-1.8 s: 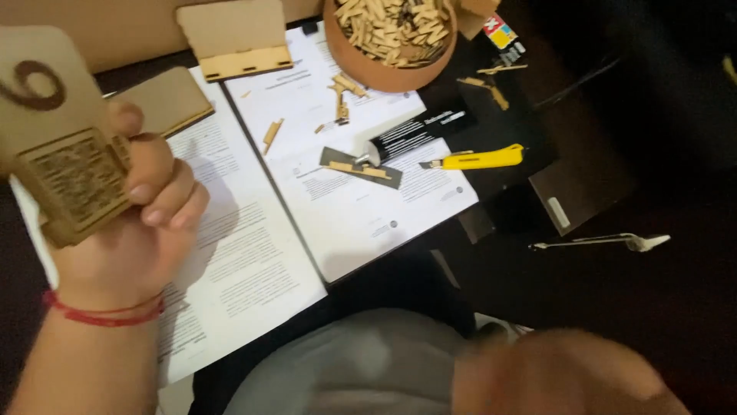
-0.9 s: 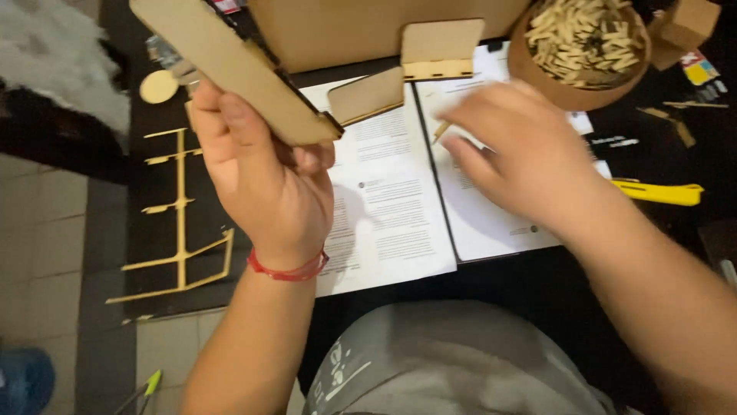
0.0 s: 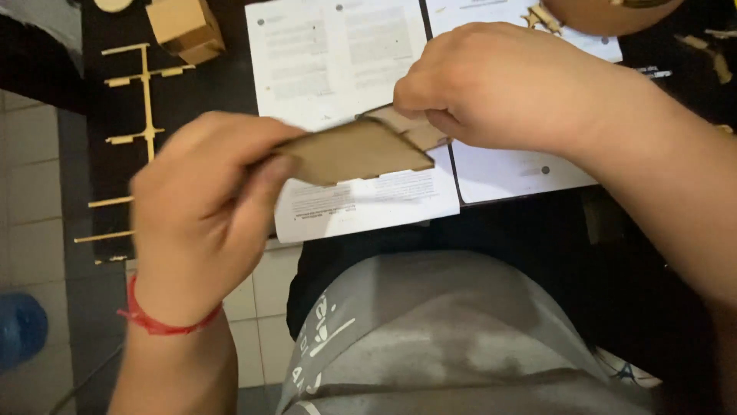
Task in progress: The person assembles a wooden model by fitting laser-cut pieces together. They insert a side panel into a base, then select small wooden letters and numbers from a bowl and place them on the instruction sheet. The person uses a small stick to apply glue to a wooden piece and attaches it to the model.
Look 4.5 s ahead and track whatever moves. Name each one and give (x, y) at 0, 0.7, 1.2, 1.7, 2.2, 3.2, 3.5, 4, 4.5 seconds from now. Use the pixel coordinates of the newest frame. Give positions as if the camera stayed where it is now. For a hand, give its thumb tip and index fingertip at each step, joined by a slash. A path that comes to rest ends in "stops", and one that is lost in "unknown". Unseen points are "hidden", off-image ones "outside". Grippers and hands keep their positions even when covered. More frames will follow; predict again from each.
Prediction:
wooden panel engraved with a 9 and QR code: (351, 152) (431, 224) (527, 112) (556, 211) (440, 146) (423, 150) (423, 152) (420, 150) (439, 143)
slotted wooden base with plain side panel: (403, 127) (446, 122) (446, 122) (435, 160) (408, 132) (417, 122) (416, 124) (416, 123) (436, 121)
left hand: (276, 143)/(283, 131) (396, 145)/(416, 155) (360, 118)/(371, 102) (395, 187)/(393, 183) (367, 135)/(373, 128) (375, 146)/(403, 133) (382, 148)/(404, 135) (387, 151)/(406, 141) (393, 150)/(404, 135)
right hand: (448, 106)/(452, 115) (466, 160)/(413, 134) (504, 136)/(511, 125) (589, 222)/(590, 239) (476, 139)/(478, 125) (442, 139)/(440, 138) (441, 142)/(432, 133) (452, 132)/(434, 134) (488, 127)/(491, 120)

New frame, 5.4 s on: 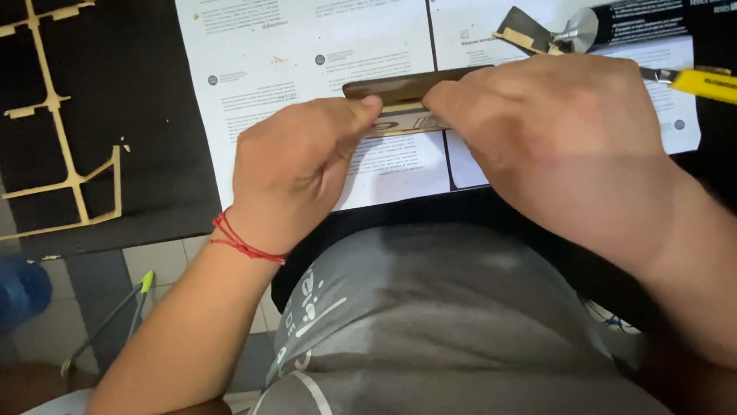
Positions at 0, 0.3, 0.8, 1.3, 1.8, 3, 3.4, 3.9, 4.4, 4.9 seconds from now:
wooden panel engraved with a 9 and QR code: (405, 119) (402, 127) (404, 130) (402, 114) (409, 115) (383, 59) (375, 53) (414, 125) (434, 287) (424, 284)
slotted wooden base with plain side panel: (403, 88) (404, 96) (408, 104) (400, 86) (406, 83) outside outside (426, 28) (529, 315) (486, 278)
left hand: (356, 127)/(371, 111) (365, 133)/(377, 121) (370, 140)/(388, 119) (370, 130)/(378, 114) (378, 117)/(388, 111) (291, 56)/(305, 35) (302, 58)/(316, 39) (307, 90)/(336, 61) (327, 185)/(386, 82) (451, 271)/(460, 126)
right hand: (473, 109)/(457, 122) (490, 120)/(478, 140) (419, 224)/(424, 107) (492, 100)/(454, 122) (512, 106)/(474, 134) (473, 161)/(473, 153) (437, 188)/(433, 178) (460, 181)/outside (434, 344)/(553, 272) (433, 331)/(474, 154)

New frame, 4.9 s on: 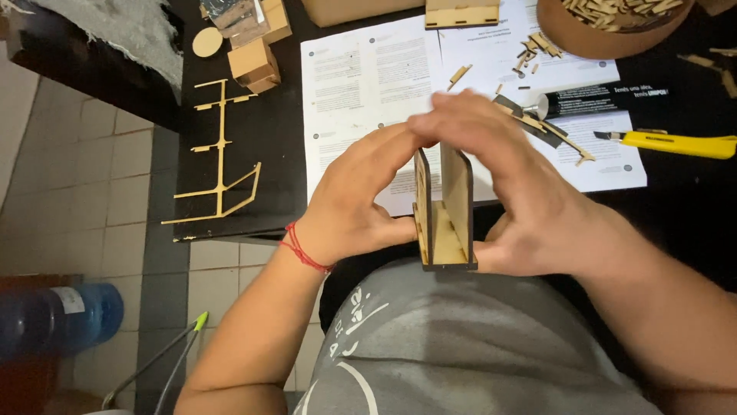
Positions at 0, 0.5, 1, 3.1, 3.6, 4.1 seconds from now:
wooden panel engraved with a 9 and QR code: (423, 207) (425, 238) (439, 224) hidden hidden hidden
slotted wooden base with plain side panel: (456, 207) (457, 244) (484, 243) hidden hidden hidden
left hand: (442, 215)/(440, 132) (445, 220)/(441, 157) (445, 227)/(435, 154) unknown
right hand: (429, 244)/(430, 122) (419, 269)/(432, 194) (445, 286)/(459, 188) unknown

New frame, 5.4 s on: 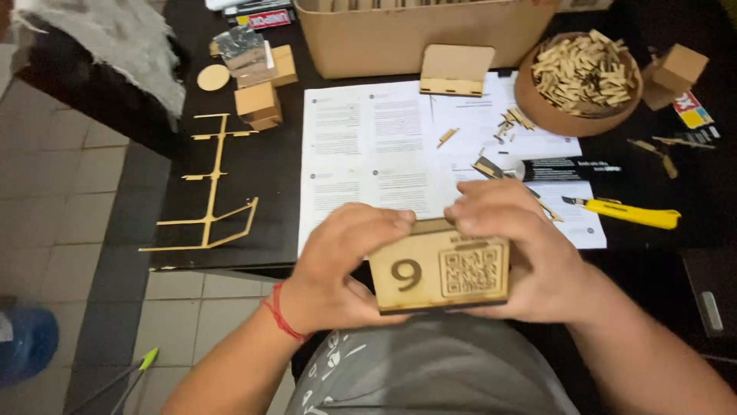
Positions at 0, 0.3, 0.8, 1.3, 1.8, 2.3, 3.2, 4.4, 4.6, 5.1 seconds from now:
wooden panel engraved with a 9 and QR code: (440, 271) (439, 257) (436, 254) (454, 252) (459, 250) (457, 216) (450, 245) (402, 237) (401, 236) (391, 199)
slotted wooden base with plain side panel: (432, 226) (431, 212) (428, 209) (441, 223) (436, 237) (428, 205) (419, 244) (398, 222) (397, 221) (386, 184)
left hand: (419, 315)/(407, 234) (421, 300)/(401, 217) (421, 295)/(400, 213) (410, 260)/(414, 253) (432, 283)/(418, 285) (428, 273)/(436, 267) (421, 306)/(394, 212) (370, 242)/(387, 208) (364, 224)/(382, 201) (358, 184)/(377, 175)
right hand: (450, 308)/(467, 225) (451, 297)/(465, 212) (446, 291)/(462, 208) (445, 230)/(487, 186) (456, 236)/(475, 204) (454, 252)/(473, 159) (441, 300)/(476, 172) (424, 268)/(433, 195) (425, 269)/(431, 202) (440, 286)/(430, 246)

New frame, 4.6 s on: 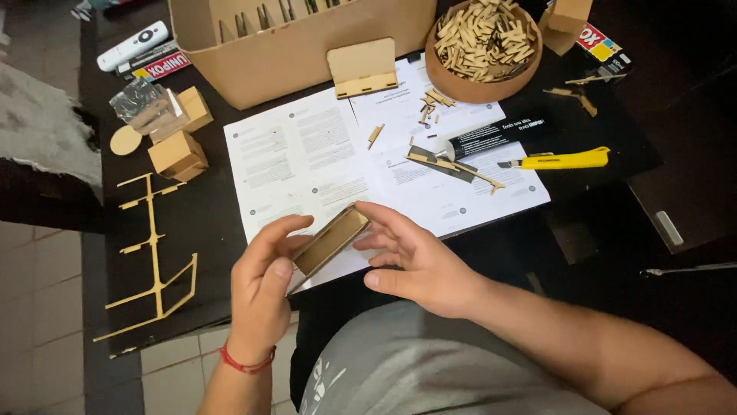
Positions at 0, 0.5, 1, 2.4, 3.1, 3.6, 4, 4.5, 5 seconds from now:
wooden panel engraved with a 9 and QR code: (334, 252) (323, 214) (333, 212) (319, 216) (310, 225) (314, 228) (309, 226) (319, 217) (328, 211)
slotted wooden base with plain side panel: (326, 239) (317, 199) (324, 201) (290, 202) (263, 221) (265, 222) (266, 217) (290, 201) (296, 198)
small wooden block: (569, 14) (569, 14) (569, 14) (478, 56) (309, 197) (313, 203) (307, 210) (315, 204) (318, 201)
left hand: (285, 255)/(307, 222) (283, 210)/(303, 194) (291, 218)/(309, 201) (272, 211)/(284, 199) (285, 217)/(291, 205) (288, 218)/(292, 203) (276, 216)/(282, 201) (307, 229)/(305, 212) (312, 227)/(299, 200)
right hand: (368, 277)/(360, 206) (389, 289)/(369, 252) (382, 309)/(361, 285) (484, 35)/(478, 11) (317, 207)/(290, 184) (315, 224)/(299, 197) (323, 220)/(298, 192) (339, 211)/(320, 195) (346, 212)/(324, 190)

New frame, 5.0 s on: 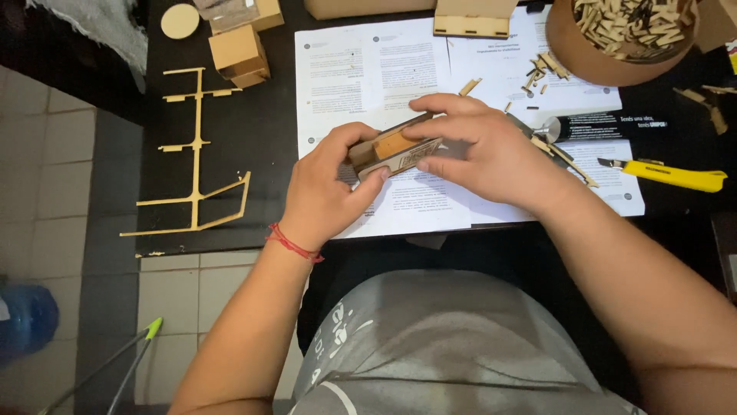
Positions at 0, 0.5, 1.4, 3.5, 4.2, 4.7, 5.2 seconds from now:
slotted wooden base with plain side panel: (389, 134) (420, 145) (418, 166) (430, 168) stops
small wooden block: (394, 145) (430, 140) hidden hidden hidden hidden hidden
left hand: (380, 172)/(374, 138) (398, 199)/(387, 142) (391, 206)/(384, 114) (254, 219)/(270, 213) (282, 126)/(252, 135) (362, 207)/(369, 208) (363, 241)/(368, 221)
right hand: (423, 165)/(407, 134) (419, 212)/(422, 117) (451, 153)/(435, 130) unknown

